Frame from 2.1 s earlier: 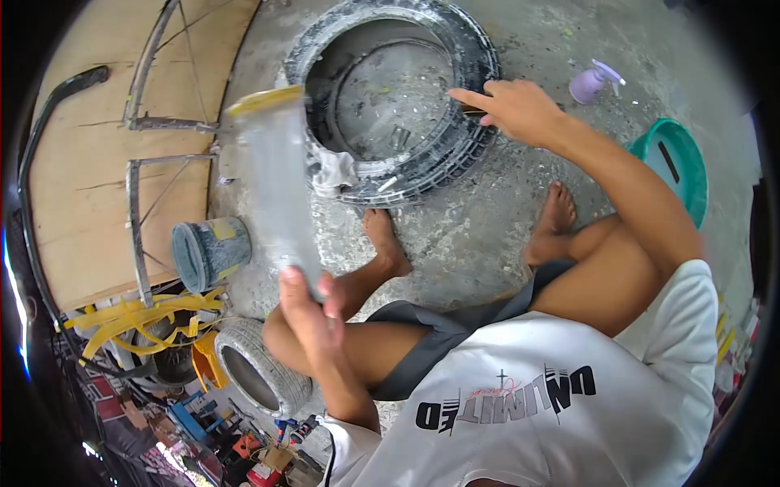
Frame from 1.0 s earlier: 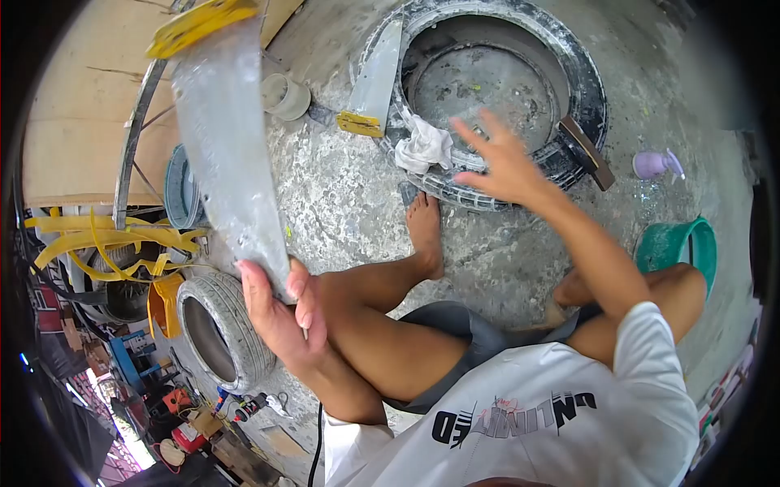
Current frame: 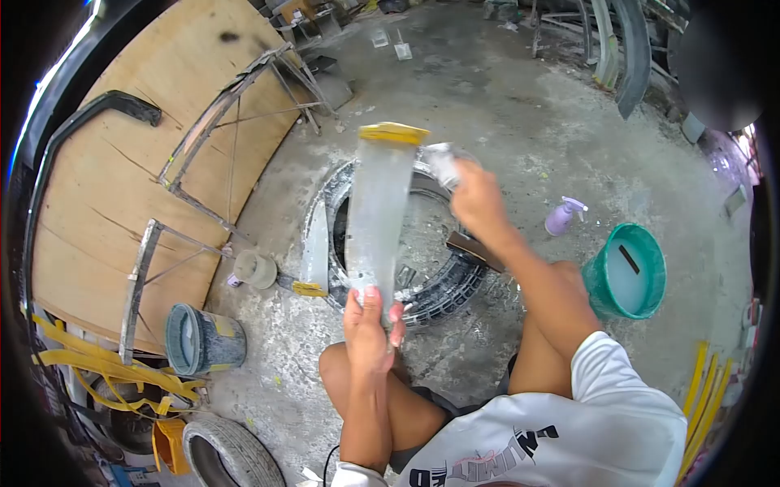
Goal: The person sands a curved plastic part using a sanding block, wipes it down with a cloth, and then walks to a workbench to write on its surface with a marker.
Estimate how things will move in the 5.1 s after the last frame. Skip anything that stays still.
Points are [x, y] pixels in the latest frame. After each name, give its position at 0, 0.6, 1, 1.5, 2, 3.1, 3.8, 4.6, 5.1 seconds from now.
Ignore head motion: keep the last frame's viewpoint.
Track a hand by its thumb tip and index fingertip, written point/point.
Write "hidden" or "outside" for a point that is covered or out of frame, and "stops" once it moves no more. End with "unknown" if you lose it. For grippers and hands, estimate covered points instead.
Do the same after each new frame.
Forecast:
curved gray plastic part with yellow end: [378, 219] [417, 249] [398, 255] [309, 241] [297, 249] [368, 278] [281, 337] [391, 307] [462, 270]
sanding block with black sandpaper: [473, 250] [473, 250] [473, 250] [473, 250] [473, 250] [473, 250] [473, 250] [473, 250] [516, 232]
white cloth: [441, 164] [436, 170] [416, 191] [409, 335] [427, 216] [385, 198] [365, 293] [360, 298] [360, 298]
left hand: [369, 287]/[378, 285] [409, 296]/[411, 295] [382, 278]/[400, 270] [297, 293]/[316, 272] [282, 307]/[301, 285] [347, 313]/[360, 304] [280, 368]/[307, 361] [370, 333]/[387, 336] [435, 294]/[446, 298]
right hand: [461, 180]/[449, 157] [452, 175]/[432, 156] [434, 204]/[422, 169] [414, 328]/[400, 322] [437, 217]/[431, 177] [402, 244]/[366, 226] [364, 320]/[347, 297] [487, 244]/[487, 210] [521, 230]/[512, 227]

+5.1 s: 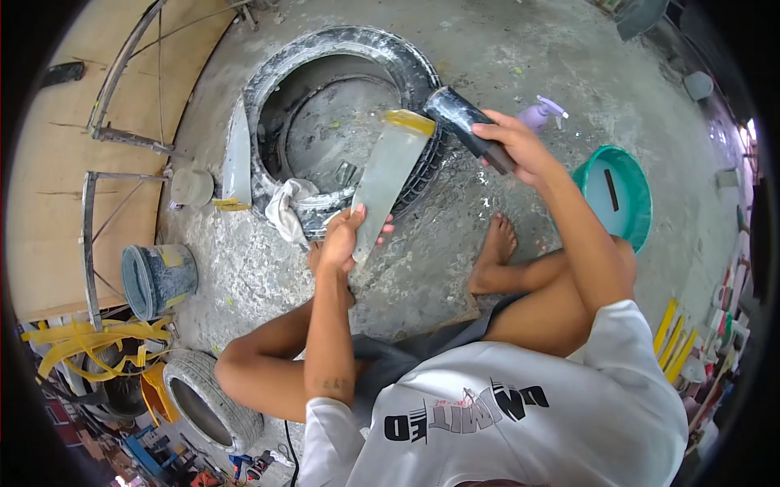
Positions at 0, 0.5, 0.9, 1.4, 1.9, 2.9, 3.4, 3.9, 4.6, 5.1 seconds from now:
curved gray plastic part with yellow end: [386, 177] [394, 162] [390, 168] stops
sanding block with black sandpaper: [469, 128] [477, 197] [460, 208] [471, 185] [470, 203] [447, 293] [426, 285] [466, 240] [640, 190] [590, 190]
small white marking stick: [332, 217] [332, 217] [332, 217] [332, 217] [332, 217] [332, 217] [332, 217] [332, 217] [331, 209] [348, 206]
left hand: [361, 203]/[378, 206] [369, 202]/[354, 194] [396, 183]/[388, 170] [399, 190]/[392, 179] [422, 195]/[402, 168] [427, 310]/[402, 267] [412, 300]/[377, 280] [307, 238]/[322, 247] [330, 214]/[329, 209] [347, 210]/[343, 205]
right hand: [475, 126]/[465, 121] [494, 200]/[471, 187] [468, 242]/[455, 207] [500, 221]/[471, 180] [475, 222]/[454, 226] [470, 305]/[435, 324] [430, 312]/[421, 287] [471, 217]/[448, 221] [636, 197]/[637, 183] [589, 202]/[578, 178]

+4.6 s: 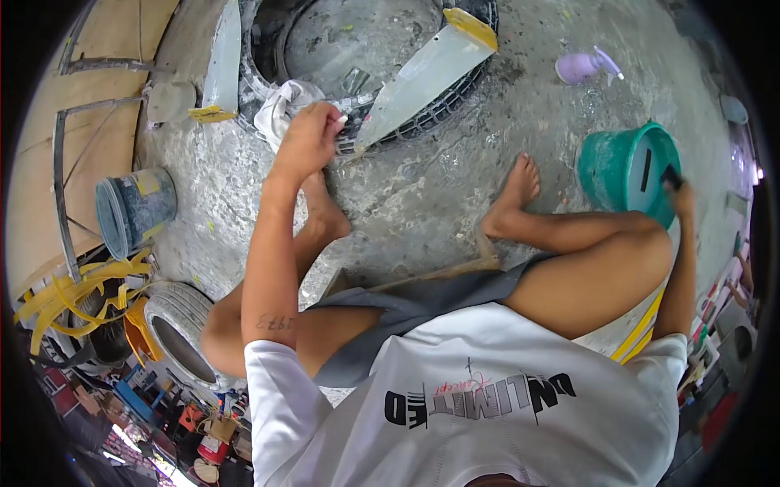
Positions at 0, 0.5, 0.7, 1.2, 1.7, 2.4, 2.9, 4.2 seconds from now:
curved gray plastic part with yellow end: [422, 78] [422, 78] [422, 78] [430, 70] [431, 64] [421, 81] [415, 79] [425, 86]
sanding block with black sandpaper: [672, 179] [648, 168] [455, 144] [481, 134] [482, 136] [479, 131] [442, 143] [425, 142]
small white marking stick: [341, 119] [366, 116] [376, 127] [391, 136] [365, 130] [331, 124] stops
left hand: [340, 126]/[340, 119] [366, 122]/[361, 114] [375, 133]/[370, 122] [387, 134]/[386, 128] [410, 118]/[418, 114] [334, 128]/[325, 122] [383, 153]/[397, 164] [393, 150]/[415, 161]
right hand: [666, 184]/[670, 171] [644, 180]/[640, 150] [468, 150]/[444, 128] [460, 147]/[426, 92] [461, 137]/[423, 89] [458, 143]/[424, 91] [435, 158]/[422, 122] [417, 153]/[414, 125]

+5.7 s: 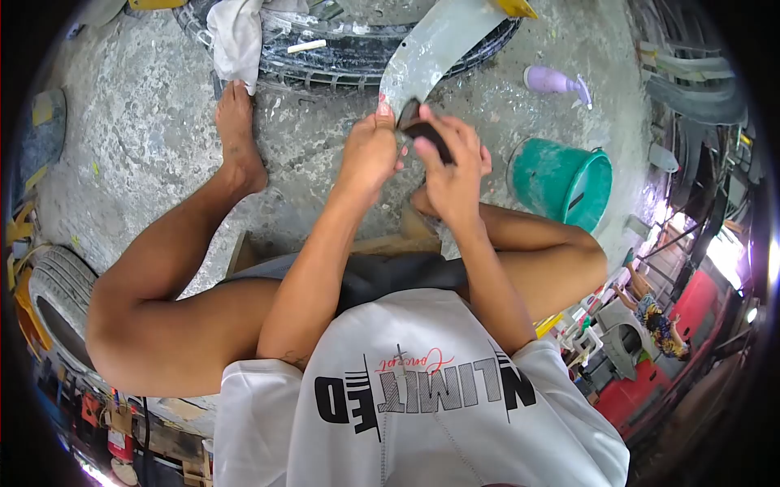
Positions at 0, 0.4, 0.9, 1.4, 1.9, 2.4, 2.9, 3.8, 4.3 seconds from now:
sanding block with black sandpaper: [424, 133] [418, 121] [429, 137] [426, 141] [436, 82] [429, 141] [426, 105] [423, 103] [427, 135]
right hand: [413, 150]/[422, 119] [428, 135]/[427, 104] [427, 149]/[424, 116] [423, 157]/[425, 122] [428, 100]/[439, 68] [423, 143]/[430, 142] [421, 118]/[427, 107] [412, 120]/[428, 90] [409, 143]/[423, 106]

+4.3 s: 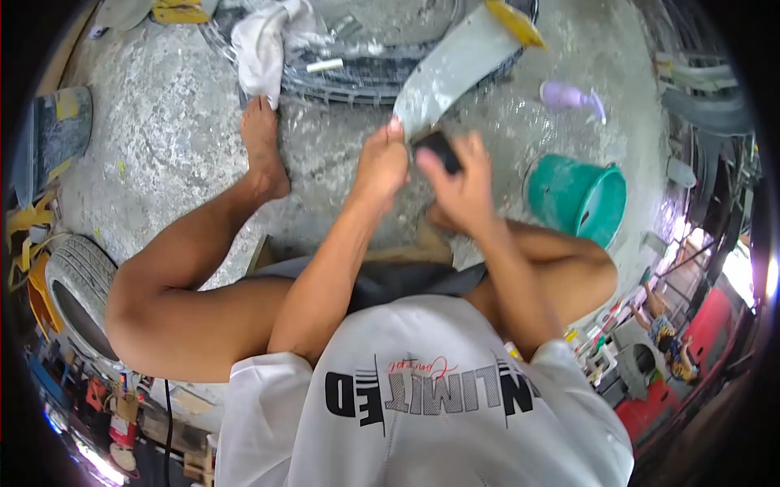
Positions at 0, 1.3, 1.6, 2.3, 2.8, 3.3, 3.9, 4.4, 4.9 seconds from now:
curved gray plastic part with yellow end: [451, 68] [455, 67] [459, 70] [448, 79] [452, 72] [455, 73] [443, 89] [455, 87] [451, 96]
sanding block with black sandpaper: [438, 152] [436, 118] [440, 107] [493, 122] [446, 125] [438, 168] [514, 99] [488, 139] [440, 166]
left hand: [393, 115]/[414, 136] [400, 117]/[418, 137] [395, 118]/[410, 140] [394, 117]/[407, 142] [396, 121]/[413, 145] [392, 119]/[410, 142] [399, 121]/[411, 146] [394, 117]/[406, 137] [410, 145]/[420, 151]
right hand: [420, 160]/[434, 124] [424, 124]/[437, 94] [431, 121]/[443, 93] [482, 136]/[482, 96] [428, 126]/[441, 109] [413, 163]/[437, 141] [480, 102]/[503, 60] [476, 151]/[487, 125] [437, 160]/[440, 163]

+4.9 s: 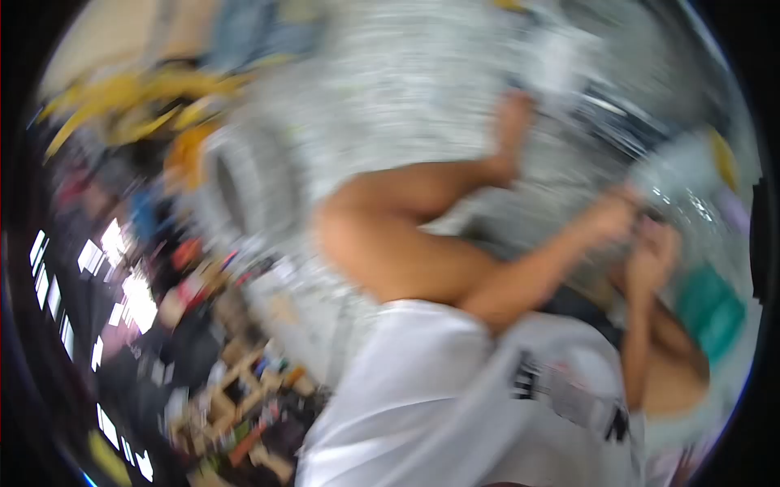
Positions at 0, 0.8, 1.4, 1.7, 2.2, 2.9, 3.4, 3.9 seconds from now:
curved gray plastic part with yellow end: [673, 173] [680, 173] [670, 166] [669, 165] [674, 151] hidden hidden hidden
sanding block with black sandpaper: [651, 226] [703, 198] [671, 185] [674, 183] [727, 185] [719, 117] [728, 148] [728, 148]
left hand: [636, 198]/[635, 207] [647, 197]/[648, 217] [631, 200]/[634, 217] [631, 198]/[636, 217] [628, 174]/[629, 192] outside outside outside
right hand: [649, 221]/[649, 225] [693, 194]/[700, 188] [663, 192]/[676, 175] [665, 195]/[677, 178] [716, 207]/[730, 178] unknown

